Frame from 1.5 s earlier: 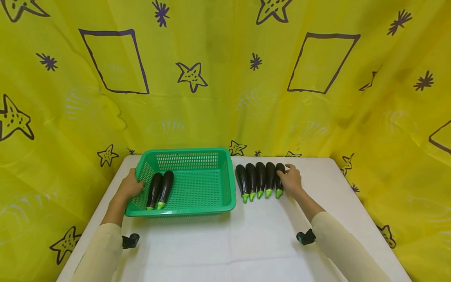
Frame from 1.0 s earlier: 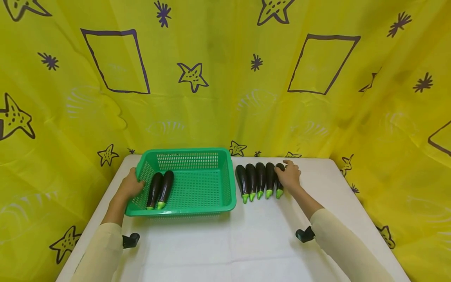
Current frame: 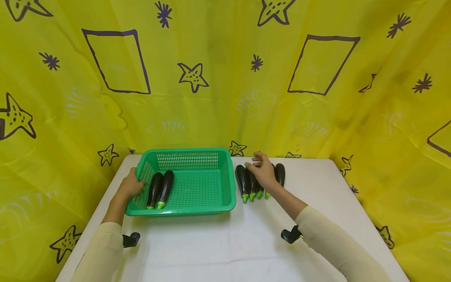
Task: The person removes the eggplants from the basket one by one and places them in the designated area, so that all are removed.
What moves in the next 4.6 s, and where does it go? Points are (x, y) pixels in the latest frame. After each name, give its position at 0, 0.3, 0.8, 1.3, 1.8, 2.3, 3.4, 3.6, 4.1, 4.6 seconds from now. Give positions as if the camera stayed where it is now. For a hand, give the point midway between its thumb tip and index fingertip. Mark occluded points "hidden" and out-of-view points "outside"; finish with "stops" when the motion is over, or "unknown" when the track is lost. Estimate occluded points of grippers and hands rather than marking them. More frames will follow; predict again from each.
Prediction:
right hand: (254, 158) (244, 158) (227, 160) (209, 165) (195, 168) (182, 171) (171, 180) stops

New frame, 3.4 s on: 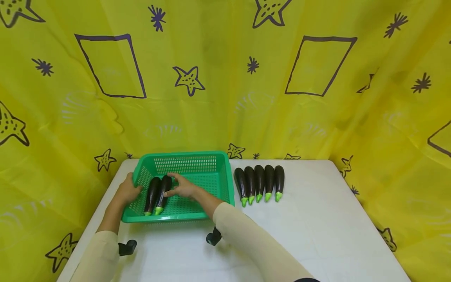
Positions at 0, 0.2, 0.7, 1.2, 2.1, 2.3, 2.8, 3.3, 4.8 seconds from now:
dark purple eggplant: (164, 193) (164, 194) (164, 194) (163, 194) (166, 192) (168, 191) (170, 188) (176, 188) (203, 180)
right hand: (168, 184) (166, 185) (168, 182) (169, 185) (170, 181) (171, 180) (173, 175) (180, 175) (210, 166)

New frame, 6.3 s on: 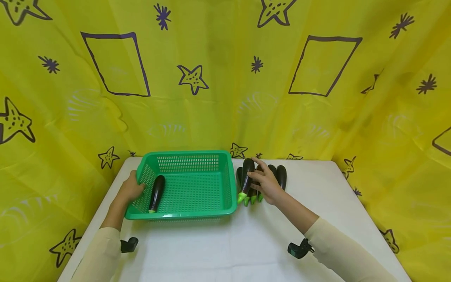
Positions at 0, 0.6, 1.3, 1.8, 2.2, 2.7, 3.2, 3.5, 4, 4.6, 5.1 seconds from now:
dark purple eggplant: (246, 179) (265, 181) (279, 181) (289, 179) (295, 180) (292, 183) stops
right hand: (255, 165) (273, 170) (288, 173) (298, 171) (303, 172) (299, 175) (299, 174) (300, 173) (299, 168) (287, 170) (273, 169)

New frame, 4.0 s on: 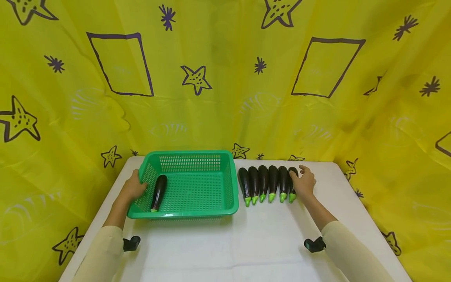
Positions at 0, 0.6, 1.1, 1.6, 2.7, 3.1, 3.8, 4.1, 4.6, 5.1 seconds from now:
right hand: (301, 170) (289, 171) (274, 170) (254, 169) (220, 170) (207, 175) (190, 176) (185, 175) (176, 172) (168, 176)

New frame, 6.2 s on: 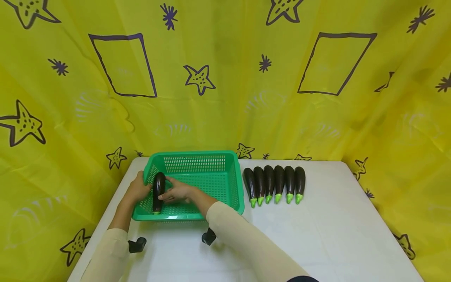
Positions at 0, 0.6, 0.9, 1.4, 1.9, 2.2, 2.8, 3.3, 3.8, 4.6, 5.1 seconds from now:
dark purple eggplant: (159, 192) (159, 193) (160, 193) (168, 190) (172, 185) (174, 188) (186, 185) (195, 186) (205, 179) (229, 175) (253, 173)
right hand: (165, 187) (166, 186) (161, 186) (166, 184) (175, 178) (180, 179) (190, 174) (197, 171) (208, 165) (236, 159) (260, 158)

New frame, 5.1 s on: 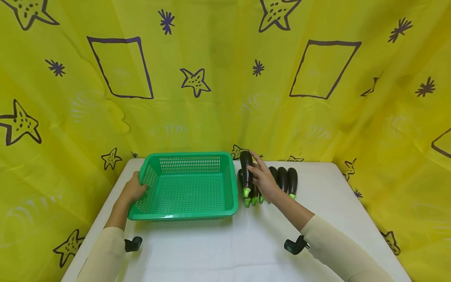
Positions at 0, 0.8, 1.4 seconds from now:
dark purple eggplant: (247, 173) (280, 182) hidden
right hand: (253, 158) (285, 168) unknown

